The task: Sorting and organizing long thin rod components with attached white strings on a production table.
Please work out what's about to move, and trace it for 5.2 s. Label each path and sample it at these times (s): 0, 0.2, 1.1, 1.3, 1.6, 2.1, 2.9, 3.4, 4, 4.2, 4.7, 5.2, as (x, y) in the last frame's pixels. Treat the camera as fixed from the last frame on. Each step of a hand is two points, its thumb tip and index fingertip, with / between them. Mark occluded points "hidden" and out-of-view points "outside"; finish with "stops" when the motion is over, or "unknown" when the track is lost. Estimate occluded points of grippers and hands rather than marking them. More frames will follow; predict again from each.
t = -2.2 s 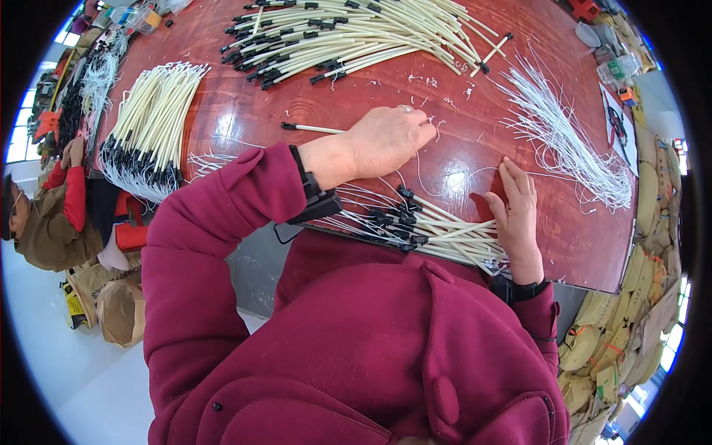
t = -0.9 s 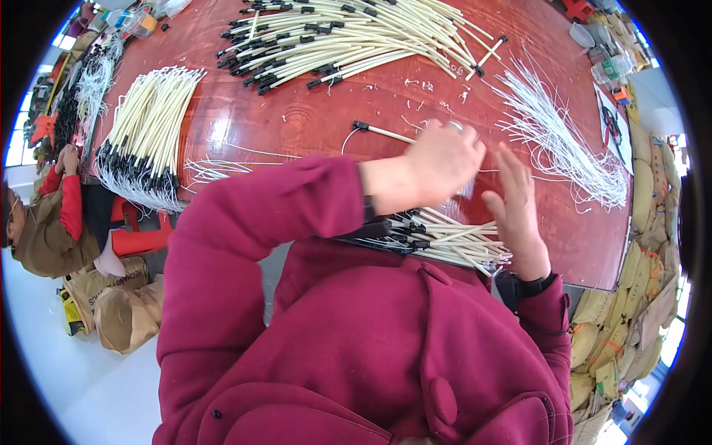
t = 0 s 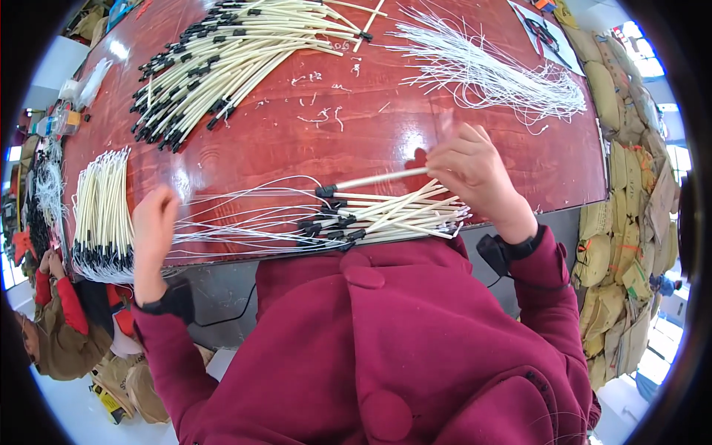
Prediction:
cream rod with black tip: (380, 179) (378, 202) stops
cream rod with black tip: hidden hidden hidden hidden hidden hidden (183, 68) (184, 170) (169, 215) (172, 216) (185, 213) (268, 159)
thin white string: (278, 180) (256, 187) hidden hidden hidden hidden hidden hidden hidden hidden hidden hidden
thin white string: hidden hidden (398, 126) (396, 118) (353, 140) (317, 155) (325, 156) (320, 160) (326, 156) (326, 155) (318, 159) (357, 142)
left hand: (175, 203)/(172, 201) (165, 225)/(158, 216) (377, 134)/(374, 118) (359, 132)/(359, 125) (272, 165)/(274, 160) (238, 179)/(235, 171) (204, 69)/(208, 58) (233, 162)/(238, 146) (216, 188)/(215, 182) (215, 194)/(213, 187) (228, 191)/(225, 186) (324, 156)/(324, 150)
right hand: (434, 173)/(436, 165) (453, 192)/(451, 169) (414, 156)/(415, 119) (413, 156)/(412, 118) (417, 151)/(417, 110) (393, 188)/(394, 131) (389, 184)/(392, 139) (390, 179)/(390, 141) (398, 170)/(393, 136) (398, 171)/(393, 137) (392, 173)/(392, 136) (377, 185)/(376, 135)

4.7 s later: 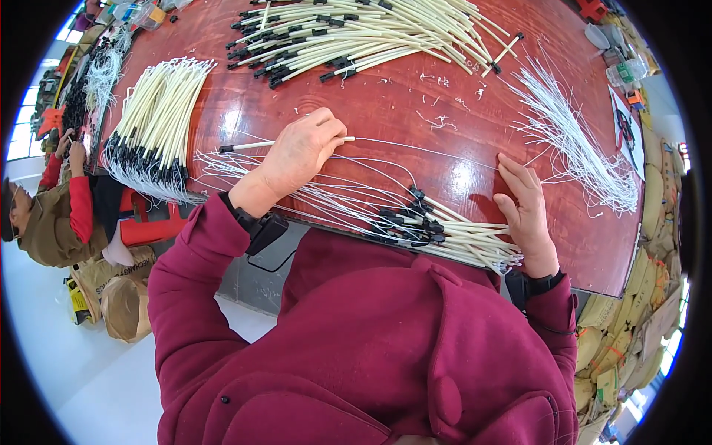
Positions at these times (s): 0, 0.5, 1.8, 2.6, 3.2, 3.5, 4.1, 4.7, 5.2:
cream rod with black tip: (285, 141) (389, 132) (418, 148) (447, 161) (495, 202) hidden hidden hidden hidden
thin white string: (443, 155) (476, 157) (433, 152) (339, 120) hidden hidden hidden hidden hidden
thin white string: hidden hidden hidden (498, 145) (500, 149) (499, 148) (520, 153) (490, 136) (453, 157)
left hand: (343, 142)/(341, 136) (443, 154)/(445, 149) (341, 115)/(349, 107) (176, 93)/(168, 96) (450, 207)/(456, 187) (452, 204)/(461, 191) (487, 182)/(491, 176) (484, 166)/(482, 161) (370, 137)/(357, 135)
right hand: (492, 196)/(502, 165) (477, 201)/(491, 159) (473, 166)/(474, 162) (502, 176)/(503, 174) (541, 176)/(540, 160) (523, 180)/(523, 158) (519, 199)/(519, 180) (515, 204)/(516, 179) (508, 205)/(513, 171)

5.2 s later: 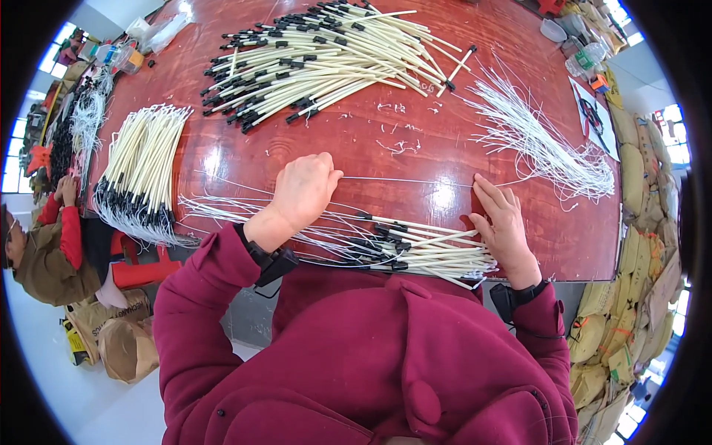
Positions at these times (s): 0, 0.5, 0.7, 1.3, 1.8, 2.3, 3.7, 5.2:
cream rod with black tip: hidden hidden (303, 62) (280, 91) (246, 180) (252, 179) (409, 182) hidden
thin white string: (417, 180) (411, 179) (411, 181) (416, 191) (411, 181) (402, 182) (331, 169) hidden
left hand: (338, 173)/(325, 172) (327, 99)/(316, 89) (333, 68)/(330, 61) (353, 91)/(360, 80) (298, 174)/(297, 171) (306, 174)/(305, 170) (250, 141)/(243, 143) (487, 191)/(491, 187)
right hand: (476, 217)/(478, 184) (479, 216)/(477, 184) (478, 215)/(476, 185) (479, 222)/(478, 196) (480, 211)/(477, 186) (476, 209)/(475, 185) (461, 187)/(462, 183) (498, 221)/(496, 206)

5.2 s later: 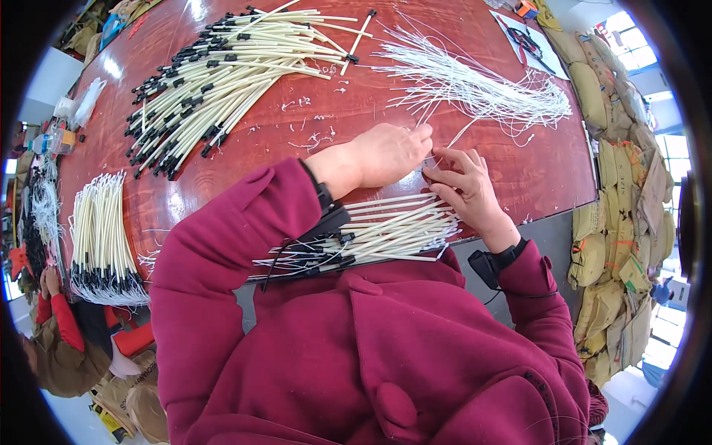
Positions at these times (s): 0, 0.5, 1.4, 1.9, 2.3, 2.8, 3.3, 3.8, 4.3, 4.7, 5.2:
cream rod with black tip: hidden hidden hidden hidden (201, 100) (195, 233) (202, 232) (203, 229) (287, 170) (294, 170) (359, 191)
thin white string: (427, 156) (423, 160) (325, 172) (324, 170) (326, 171) (325, 165) (313, 174) (313, 174) (344, 169) (306, 173) (244, 213)
left hand: (412, 158)/(417, 152) (407, 160)/(408, 151) (247, 193)/(239, 200) (223, 107)/(216, 103) (226, 111)/(230, 105) (208, 226)/(208, 222) (214, 223)/(213, 219) (215, 216)/(215, 215) (321, 187)/(320, 178) (230, 199)/(219, 191) (124, 233)/(120, 231)
right hand: (436, 186)/(429, 171) (433, 185)/(425, 171) (409, 184)/(400, 156) (403, 187)/(393, 160) (404, 189)/(398, 163) (407, 180)/(399, 157) (406, 181)/(396, 158) (405, 185)/(395, 160) (372, 199)/(359, 156) (345, 172)/(334, 154) (420, 190)/(421, 186)

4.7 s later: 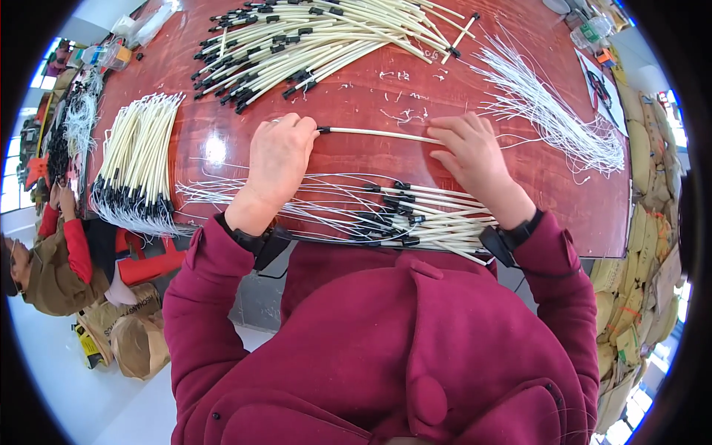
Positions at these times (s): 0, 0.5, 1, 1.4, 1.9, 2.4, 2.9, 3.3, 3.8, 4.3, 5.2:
cream rod with black tip: (380, 133) (437, 173) (451, 191) stops
cream rod with black tip: hidden hidden hidden hidden hidden hidden hidden hidden (291, 24) (263, 33) (248, 163)
thin white string: (406, 137) (334, 154) hidden hidden hidden hidden hidden hidden hidden hidden hidden
thin white string: (474, 126) (474, 126) (484, 130) (494, 124) (493, 130) (471, 128) (426, 142) (414, 139) (417, 144) (413, 149) (409, 145)
left hand: (318, 137)/(309, 126) (176, 144)/(171, 142) (397, 130)/(403, 115) (462, 141)/(464, 136) (462, 153)/(463, 145) (423, 107)/(420, 105) (334, 139)/(320, 146) (318, 104)/(301, 102) (327, 31)/(329, 27) (334, 16)/(336, 8) (288, 154)/(289, 149)
right hand: (439, 149)/(436, 128) (501, 187)/(504, 183) (502, 172)/(501, 148) (498, 168)/(495, 142) (496, 172)/(493, 148) (492, 179)/(494, 147) (499, 182)/(504, 147) (499, 179)/(500, 144) (498, 177)/(501, 148) (496, 176)/(500, 151) (495, 171)/(500, 147)

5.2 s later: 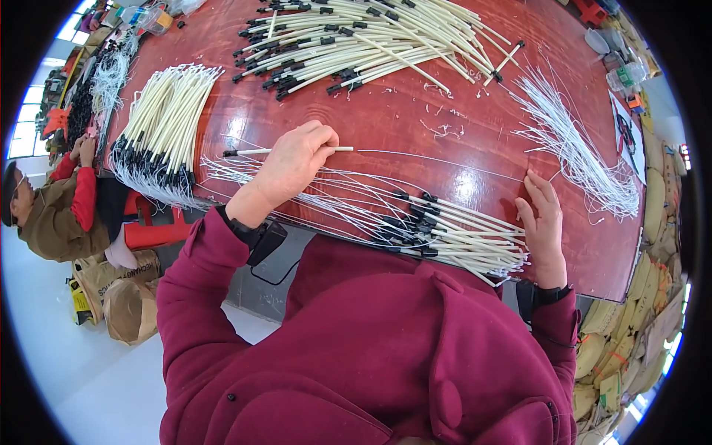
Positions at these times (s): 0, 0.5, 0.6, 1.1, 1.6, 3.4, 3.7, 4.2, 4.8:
cream rod with black tip: (287, 150) (297, 150) (297, 149) (410, 142) (419, 146) (474, 210) stops
cream rod with black tip: (400, 58) (400, 58) (400, 58) (400, 58) (400, 58) (400, 58) (400, 58) (398, 57) (298, 127)
thin white string: (447, 161) (452, 160) (452, 159) (476, 166) (453, 157) hidden hidden hidden hidden
thin white string: hidden hidden hidden hidden hidden (487, 160) (465, 157) (455, 159) (456, 159)
left hand: (330, 148)/(332, 144) (342, 149)/(342, 145) (345, 149)/(344, 144) (454, 172)/(456, 166) (363, 138)/(357, 122) (401, 151)/(404, 148) (379, 147)/(378, 140) (424, 83)/(423, 75) (331, 128)/(339, 118)
right hand: (520, 199)/(528, 177) (521, 198)/(529, 176) (522, 199)/(530, 176) (487, 201)/(495, 162) (470, 170)/(469, 158) (528, 192)/(539, 163) (510, 200)/(519, 166) (509, 205)/(515, 174) (511, 199)/(518, 174)

